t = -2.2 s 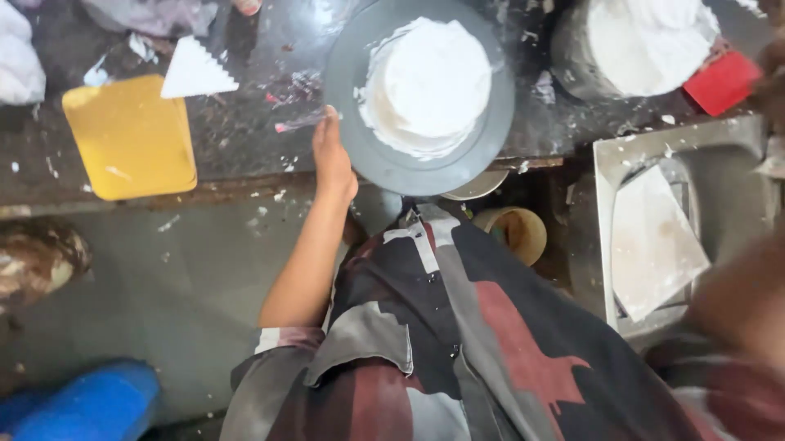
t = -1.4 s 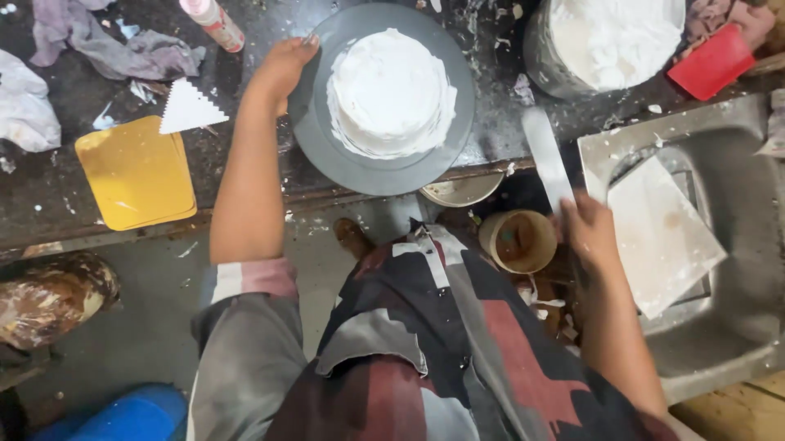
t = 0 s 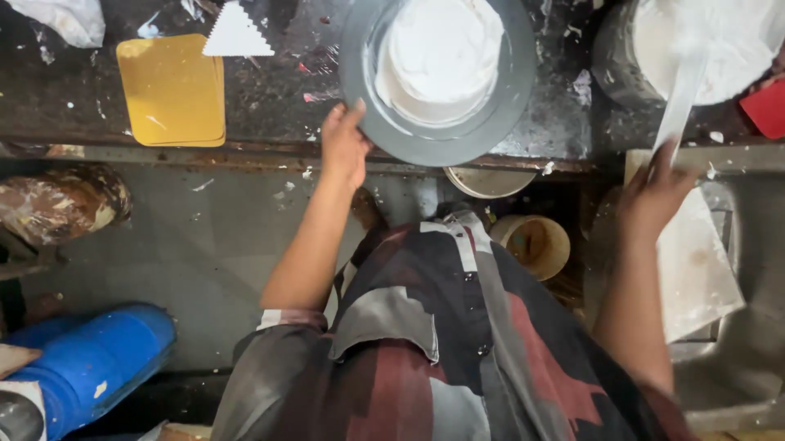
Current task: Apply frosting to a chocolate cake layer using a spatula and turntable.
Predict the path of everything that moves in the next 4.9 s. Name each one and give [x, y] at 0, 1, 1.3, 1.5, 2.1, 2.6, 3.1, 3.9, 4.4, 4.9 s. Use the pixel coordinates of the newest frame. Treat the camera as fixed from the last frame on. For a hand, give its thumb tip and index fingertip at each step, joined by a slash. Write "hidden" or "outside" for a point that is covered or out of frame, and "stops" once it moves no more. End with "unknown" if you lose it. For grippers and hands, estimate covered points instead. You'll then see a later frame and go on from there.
black-handled icing spatula: [673, 125] [492, 157] [485, 159] [482, 161] [584, 183] [511, 139] [520, 140] [523, 127] [523, 101] [516, 108]
left hand: [364, 109]/[363, 103] [377, 129]/[378, 123] [378, 131]/[379, 124] [378, 132]/[379, 126] [389, 147]/[387, 141] [385, 143]/[384, 137] [363, 126]/[366, 120] [374, 129]/[376, 126] [354, 37]/[337, 31] outside
right hand: [646, 173]/[670, 146] [479, 148]/[489, 120] [471, 150]/[482, 120] [469, 150]/[479, 119] [582, 200]/[579, 193] [528, 164]/[520, 131] [521, 154]/[513, 127] [516, 145]/[510, 116] stops

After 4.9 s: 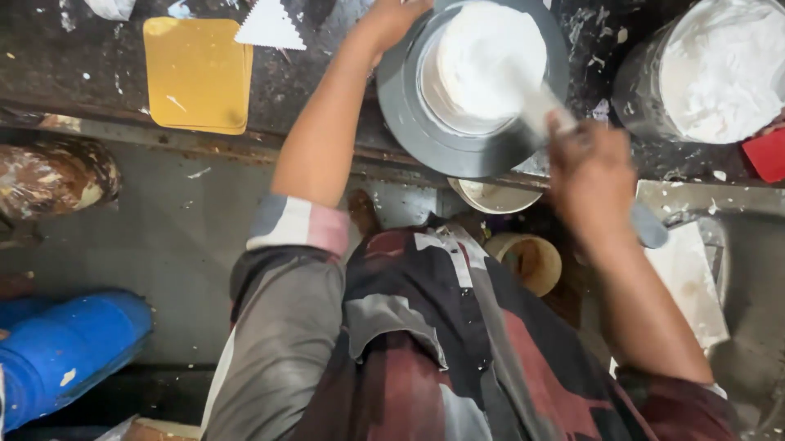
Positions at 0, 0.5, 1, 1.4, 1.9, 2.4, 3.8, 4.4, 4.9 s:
black-handled icing spatula: [561, 129] [545, 152] [544, 152] [539, 140] [514, 103] hidden [424, 106] [434, 123] [548, 199]
left hand: [428, 7]/[421, 9] [395, 127]/[387, 120] [426, 157]/[429, 157] [420, 144]/[418, 132] [449, 172]/[455, 170] [352, 115]/[386, 106] [335, 112]/[406, 100] [341, 112]/[406, 102] [383, 105]/[400, 109]
right hand: [552, 162]/[549, 135] [551, 182]/[554, 149] [550, 176]/[551, 147] [544, 167]/[545, 137] [538, 118]/[522, 96] [504, 116]/[508, 115] [481, 101]/[471, 97] [490, 113]/[488, 107] unknown

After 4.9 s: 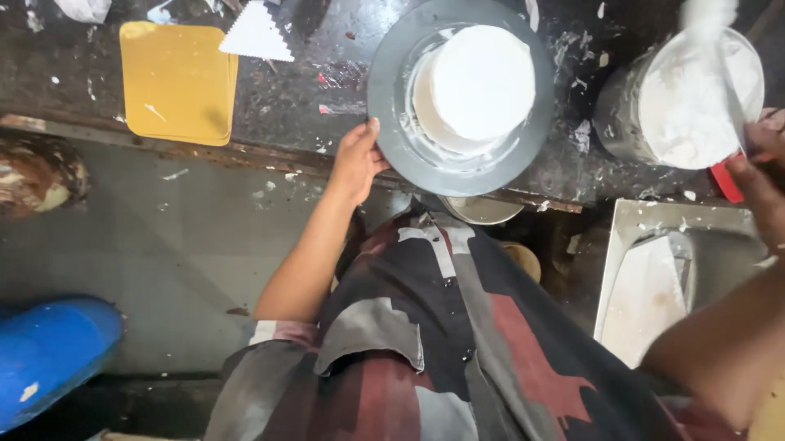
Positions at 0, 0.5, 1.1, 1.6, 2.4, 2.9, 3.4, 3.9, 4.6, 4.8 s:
white frosted cake: [476, 86] [460, 86] [455, 85] [470, 88] [447, 91] [441, 96] [441, 98] [438, 97] [447, 88] [453, 85]
black-handled icing spatula: [535, 220] [599, 262] [736, 174] [718, 139] [398, 101] [396, 98] [401, 107] [394, 104] [400, 113] [402, 121]
left hand: [374, 120]/[390, 125] [361, 98]/[376, 103] [364, 79]/[380, 80] [347, 95]/[371, 90] [372, 135]/[400, 145] [387, 150]/[403, 148] [393, 153]/[402, 148] [396, 157]/[401, 148] [391, 154]/[397, 145] [392, 153]/[395, 144]

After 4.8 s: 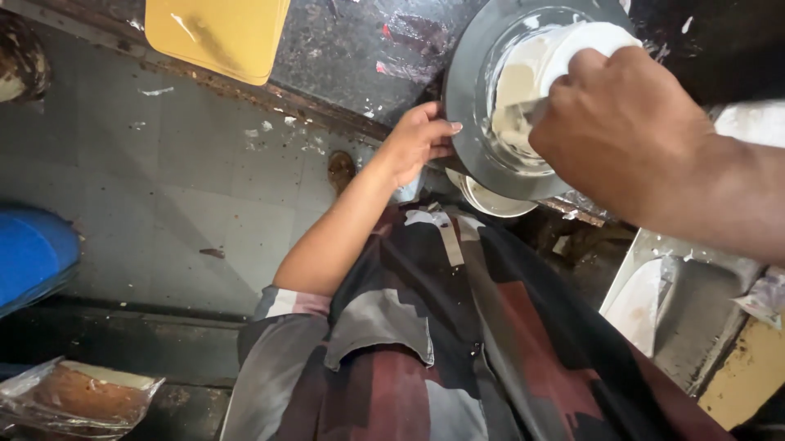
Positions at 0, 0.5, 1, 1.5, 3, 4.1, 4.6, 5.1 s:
white frosted cake: [549, 74] [552, 83] [544, 90] [551, 93] [547, 77] stops
black-handled icing spatula: [527, 113] [541, 104] [534, 65] [547, 41] [528, 115] [531, 132] [532, 126] [535, 106]
left hand: [459, 132]/[462, 123] [456, 121]/[463, 120] [464, 139]/[471, 139] [463, 141]/[473, 144] [468, 137]/[472, 138] [466, 121]/[468, 101] [462, 121]/[464, 94] [458, 125]/[465, 109]
right hand: [603, 131]/[606, 115] [605, 130]/[608, 122] [601, 114]/[591, 91] [599, 82]/[603, 84] [596, 129]/[586, 117] [597, 137]/[600, 134] [601, 140]/[599, 134] [606, 131]/[599, 126]

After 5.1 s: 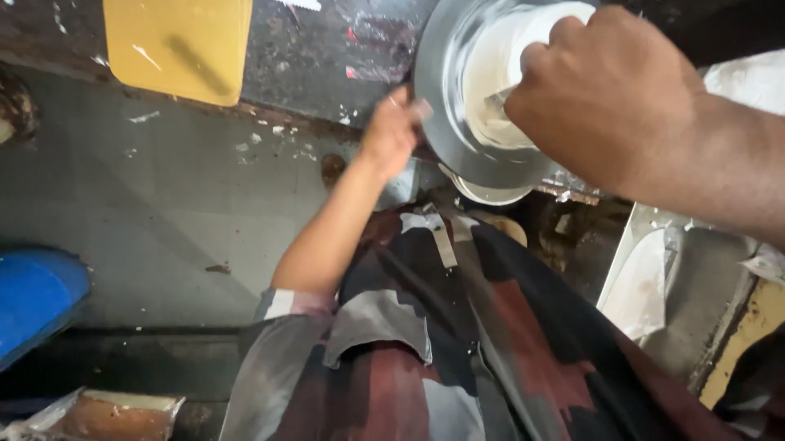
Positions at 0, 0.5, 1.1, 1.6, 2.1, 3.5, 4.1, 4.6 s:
gray cake turntable: [514, 83] [517, 85] [512, 84] [513, 73] [517, 67] [506, 79] [528, 85] [519, 77]
white frosted cake: [515, 64] [517, 64] [518, 64] [530, 71] [539, 62] [515, 68] [537, 74] [526, 65]
black-handled icing spatula: [499, 100] [497, 103] [500, 115] [516, 134] outside [595, 135] [598, 187] [680, 217]
left hand: [435, 123]/[441, 105] [395, 105]/[435, 101] [358, 77]/[432, 86] [390, 90]/[449, 99] [417, 66]/[428, 63] [423, 118]/[440, 125] [419, 128]/[415, 116] [488, 167]/[487, 170]
right hand: [572, 119]/[566, 114] [577, 115]/[570, 110] [575, 121]/[575, 119] [585, 137]/[580, 135] [755, 185]/[767, 170] [589, 149]/[607, 112] [595, 207]/[605, 169] [657, 246]/[681, 225]

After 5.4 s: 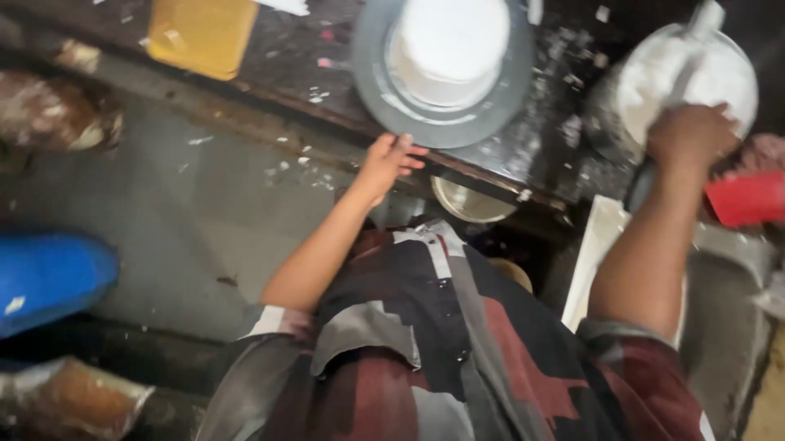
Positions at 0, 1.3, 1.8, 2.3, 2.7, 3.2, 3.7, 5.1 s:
gray cake turntable: [443, 56] outside [447, 65] [439, 60] stops
white frosted cake: [450, 44] outside [461, 53] [449, 49] stops
black-handled icing spatula: [675, 104] hidden [610, 100] stops
white triangular serrated scraper: [286, 4] [242, 50] [519, 139] [476, 98] [464, 99] [466, 100] [466, 106] [455, 113]
left hand: [405, 136]/[409, 141] [201, 6]/outside outside [370, 102]/[366, 104] [385, 155]/[394, 161] [382, 96]/[377, 97] [368, 102]/[371, 102] [364, 83]/[358, 80]
right hand: [672, 122]/[691, 120] [249, 67]/[260, 39] [496, 164]/[505, 156] [464, 128]/[482, 117] [439, 124]/[462, 114] [439, 130]/[460, 118] [442, 138]/[460, 125] [431, 148]/[447, 135]

